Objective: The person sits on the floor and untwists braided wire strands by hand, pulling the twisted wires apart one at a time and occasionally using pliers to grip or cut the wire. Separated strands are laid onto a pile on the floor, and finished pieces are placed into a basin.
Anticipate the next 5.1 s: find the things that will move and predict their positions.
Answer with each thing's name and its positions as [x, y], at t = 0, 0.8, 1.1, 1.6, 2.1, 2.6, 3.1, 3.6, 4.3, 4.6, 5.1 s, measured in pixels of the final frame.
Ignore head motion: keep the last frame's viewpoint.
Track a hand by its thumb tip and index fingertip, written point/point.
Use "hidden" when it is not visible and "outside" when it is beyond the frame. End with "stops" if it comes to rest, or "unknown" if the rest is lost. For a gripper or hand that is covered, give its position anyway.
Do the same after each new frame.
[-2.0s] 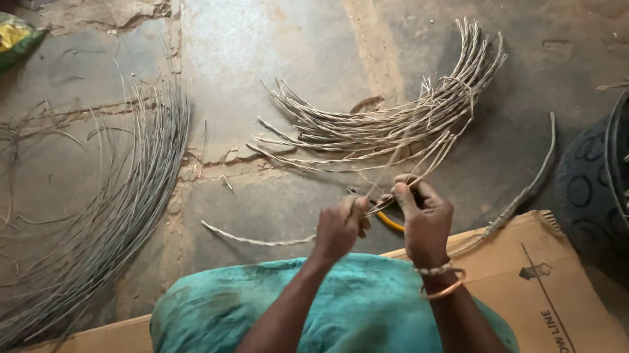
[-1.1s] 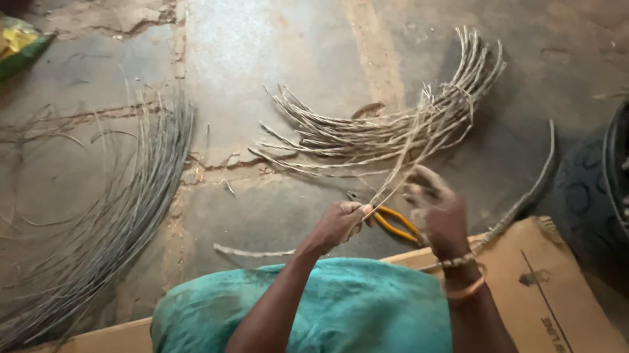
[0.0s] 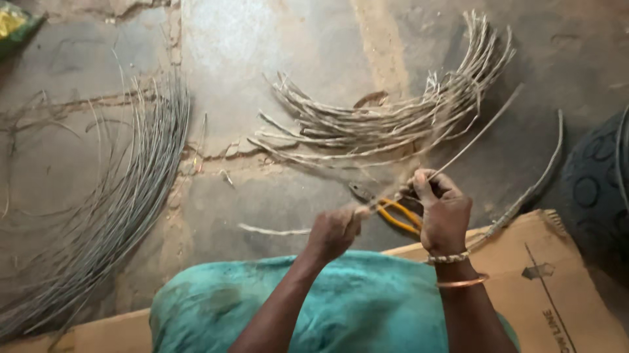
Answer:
twisted wire length: [378, 202] [379, 202] [363, 204] [361, 207] [379, 205] [395, 228] [433, 219] [442, 209] [402, 192] [354, 177] [347, 168]
single gray wire strand: hidden hidden hidden hidden hidden [365, 209] [266, 217] [170, 226] stops
left hand: [362, 209]/[363, 214] [352, 215]/[354, 226] [361, 209]/[365, 223] [349, 204]/[349, 222] [364, 210]/[360, 233] [352, 230]/[353, 246] [230, 197]/[237, 196] [222, 247]/[223, 244] [292, 214]/[297, 205] [325, 134]/[326, 132] [292, 112]/[282, 137]
right hand: [418, 177]/[412, 175] [417, 175]/[422, 160] [401, 184]/[400, 169] [386, 180]/[381, 177] [416, 181]/[419, 176] [443, 181]/[434, 173] [479, 164]/[474, 154] [489, 159]/[488, 148] [400, 169]/[390, 162] [360, 183]/[346, 179] [358, 197]/[355, 183]

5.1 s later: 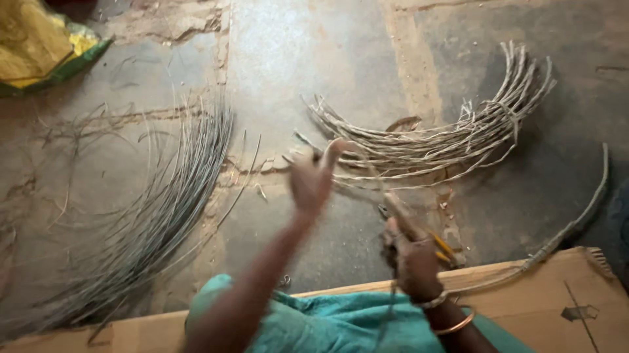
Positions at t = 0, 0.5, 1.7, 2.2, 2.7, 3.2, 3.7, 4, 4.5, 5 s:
yellow-handled pliers: [437, 245] [437, 245] [437, 245] [437, 245] [383, 221] [357, 213] [342, 230] [390, 203] [395, 206] [372, 240]
twisted wire length: [383, 194] [367, 177] [351, 216] [363, 211] [328, 230] [321, 244] [324, 242] [346, 242] [348, 233] [342, 241]
left hand: [334, 139]/[322, 161] [324, 140]/[339, 145] [365, 182]/[367, 192] [365, 215]/[362, 213] [327, 243]/[323, 236] [327, 236]/[331, 254] [332, 239]/[327, 244] [311, 232]/[322, 217] [330, 239]/[328, 240] [331, 237]/[330, 250]
right hand: [392, 223]/[389, 208] [397, 222]/[380, 218] [378, 231]/[369, 231] [353, 258]/[352, 247] [397, 244]/[410, 224] [374, 239]/[380, 234] [366, 248]/[369, 235] [393, 223]/[397, 222] [399, 223]/[410, 219] [391, 258]/[394, 250]

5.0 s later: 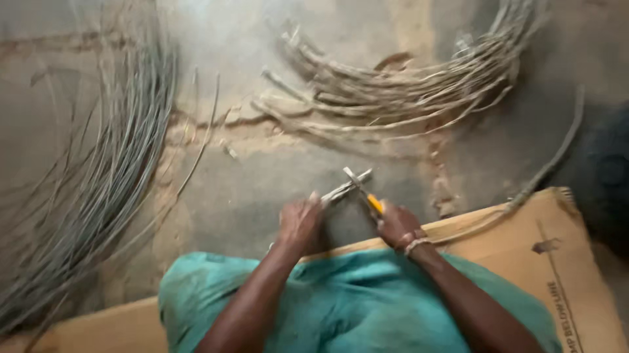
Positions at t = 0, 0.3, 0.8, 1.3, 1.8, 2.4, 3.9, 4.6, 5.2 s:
yellow-handled pliers: [368, 196] [387, 184] [408, 193] [408, 193] [408, 193] [408, 193] [405, 197] [389, 195] [394, 210]
twisted wire length: [329, 198] [307, 179] [508, 225] hidden hidden hidden hidden hidden hidden
twisted wire length: [378, 138] [378, 138] [378, 138] [378, 138] [391, 138] [354, 206] [300, 279] [275, 322] [271, 323]
left hand: [318, 196]/[317, 209] [295, 201]/[295, 198] [303, 175]/[301, 172] [307, 171]/[309, 165] [384, 151]/[380, 142] [321, 208]/[316, 208] [288, 292]/[291, 273] [240, 324]/[254, 295] [222, 323]/[239, 299]
right hand: [384, 212]/[385, 203] [379, 198]/[394, 190] [535, 241]/[527, 220] outside [370, 240]/[368, 238] [381, 221]/[383, 219] [395, 197]/[388, 198] [397, 205]/[380, 185] [383, 232]/[370, 205]

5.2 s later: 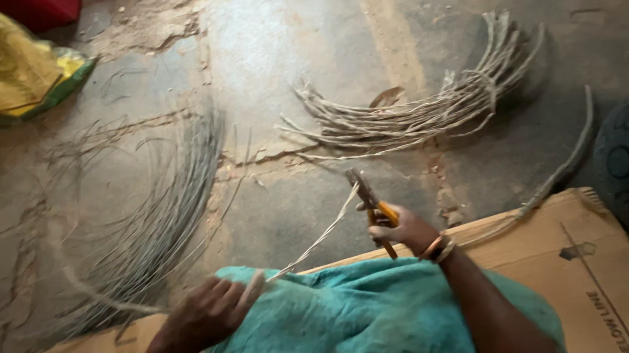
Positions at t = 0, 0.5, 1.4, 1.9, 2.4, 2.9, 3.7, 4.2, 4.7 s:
yellow-handled pliers: [375, 208] [395, 213] [376, 199] [369, 208] [393, 195] [407, 217] stops
twisted wire length: [263, 281] [182, 275] [232, 270] [279, 244] [267, 248] [281, 251] [304, 244] [347, 219] [360, 226]
left hand: [242, 300]/[254, 281] [158, 280]/[150, 273] [222, 282]/[220, 281] [328, 206]/[328, 204] [322, 210]/[320, 210] [328, 206]/[326, 206] [340, 228]/[341, 215] [389, 209]/[390, 221] [386, 196]/[392, 210]
right hand: [371, 228]/[363, 209] [387, 210]/[388, 197] [368, 208]/[374, 191] [367, 216]/[370, 204] [401, 208]/[399, 186] [368, 217]/[361, 214] [378, 200]/[372, 203] [447, 181]/[443, 165] [423, 187]/[419, 186]

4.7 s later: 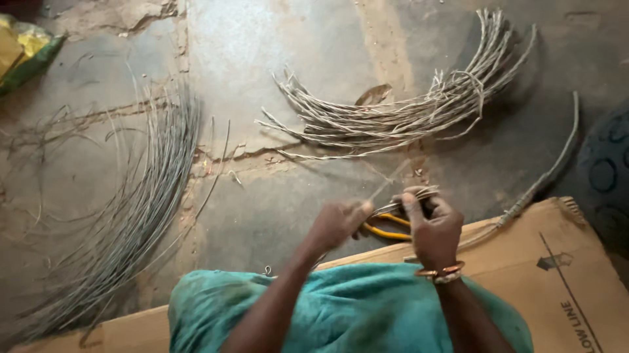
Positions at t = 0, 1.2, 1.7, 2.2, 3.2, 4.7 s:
twisted wire length: [339, 233] [333, 226] [350, 234] [357, 211] [366, 215] [371, 218]
left hand: [367, 203]/[372, 217] [391, 193]/[391, 209] [389, 224]/[386, 221] [400, 198]/[397, 201] [399, 180]/[403, 196] [399, 197]/[402, 207]
right hand: [405, 197]/[400, 195] [415, 191]/[417, 175] [438, 169]/[435, 158] [456, 167]/[463, 155] [440, 163]/[435, 156] [423, 168]/[407, 158]

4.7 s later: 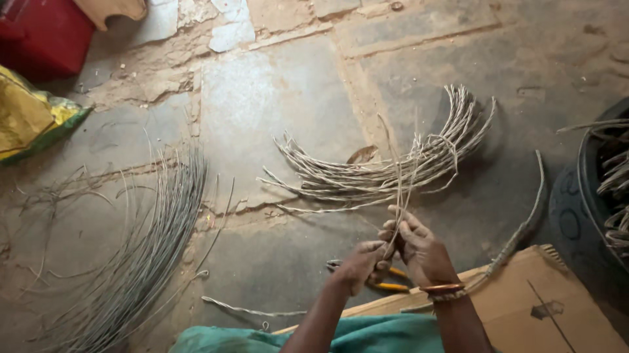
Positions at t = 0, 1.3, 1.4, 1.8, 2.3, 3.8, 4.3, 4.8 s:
twisted wire length: [366, 270] [353, 262] [361, 258] [371, 266] [371, 262] [362, 262] [384, 267] [375, 256]
left hand: [391, 248]/[395, 258] [375, 245]/[380, 255] [377, 245]/[383, 255] [376, 258]/[375, 261] [385, 249]/[388, 264] [363, 244]/[362, 258] [369, 261]/[367, 273] [366, 256]/[364, 276]
right hand: [409, 221]/[395, 212] [399, 224]/[394, 219] [397, 221]/[396, 214] [408, 219]/[399, 223] [413, 222]/[404, 217] [438, 215]/[432, 199] [403, 226]/[397, 219] [411, 218]/[414, 199]

